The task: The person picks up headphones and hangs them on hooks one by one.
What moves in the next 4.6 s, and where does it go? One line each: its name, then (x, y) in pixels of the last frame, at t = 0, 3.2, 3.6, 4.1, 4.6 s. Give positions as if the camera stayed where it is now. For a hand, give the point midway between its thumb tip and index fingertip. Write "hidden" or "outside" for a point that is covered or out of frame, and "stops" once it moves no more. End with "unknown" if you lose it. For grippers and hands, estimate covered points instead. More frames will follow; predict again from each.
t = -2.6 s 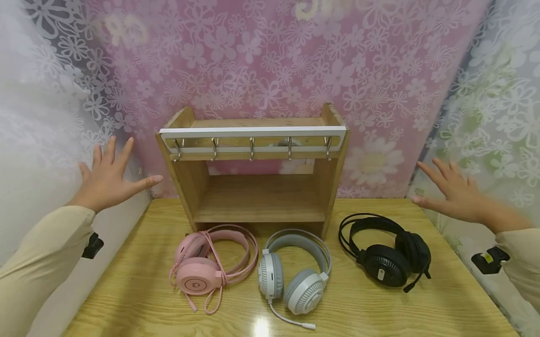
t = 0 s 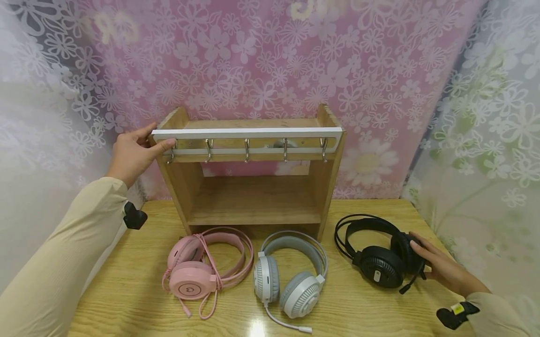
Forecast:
black headphones: (383, 252) (396, 215) (397, 208) (382, 208) (363, 209)
right hand: (415, 236) (435, 223) (436, 218) (423, 218) (404, 218)

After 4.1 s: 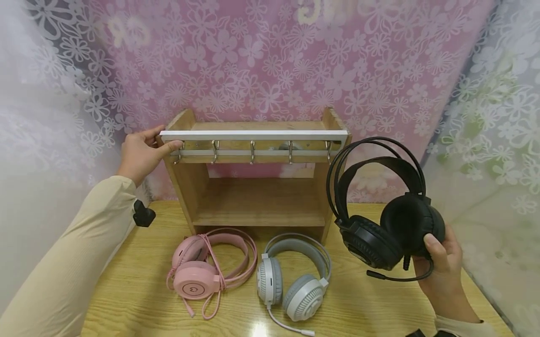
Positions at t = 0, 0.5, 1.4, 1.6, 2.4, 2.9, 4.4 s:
black headphones: (387, 212) (368, 212) (338, 217) (336, 218) (334, 220) (331, 216) (331, 206)
right hand: (429, 222) (409, 222) (378, 231) (375, 233) (370, 234) (361, 232) (359, 222)

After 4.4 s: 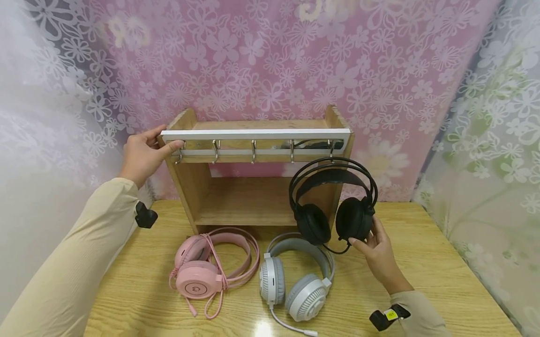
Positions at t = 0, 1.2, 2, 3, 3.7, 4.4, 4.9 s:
right hand: (362, 222) (365, 218) (366, 223) (361, 259) (346, 279) (337, 277) (333, 277)

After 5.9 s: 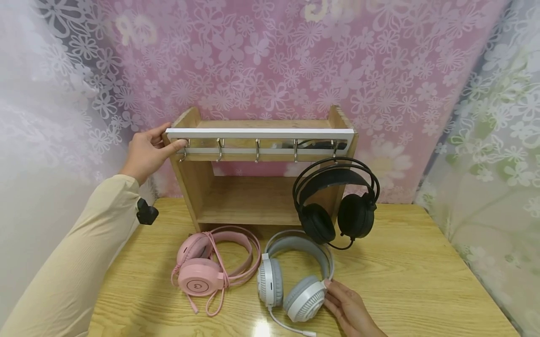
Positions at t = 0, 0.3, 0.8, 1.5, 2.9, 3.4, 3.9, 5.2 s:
white and gray headphones: (294, 280) (292, 280) (285, 279) (276, 278) (259, 254) (258, 242) (257, 228) (259, 211)
right hand: (333, 278) (331, 278) (323, 276) (315, 274) (301, 246) (301, 236) (302, 222) (303, 210)

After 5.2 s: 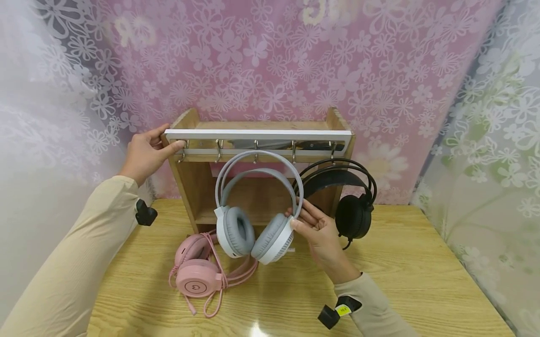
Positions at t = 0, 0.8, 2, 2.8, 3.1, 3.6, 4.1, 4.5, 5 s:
right hand: (301, 210) (298, 213) (300, 214) (298, 212) (298, 211) (298, 211) (303, 222) (305, 238) (298, 262)

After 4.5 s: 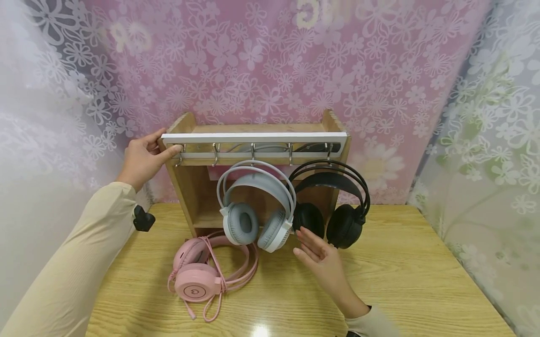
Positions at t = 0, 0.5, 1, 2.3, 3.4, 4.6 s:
pink headphones: (210, 269) (210, 269) (210, 269) (210, 269) (211, 269) (194, 276)
right hand: (303, 239) (296, 263) (284, 277) (253, 278) (248, 274) (240, 271)

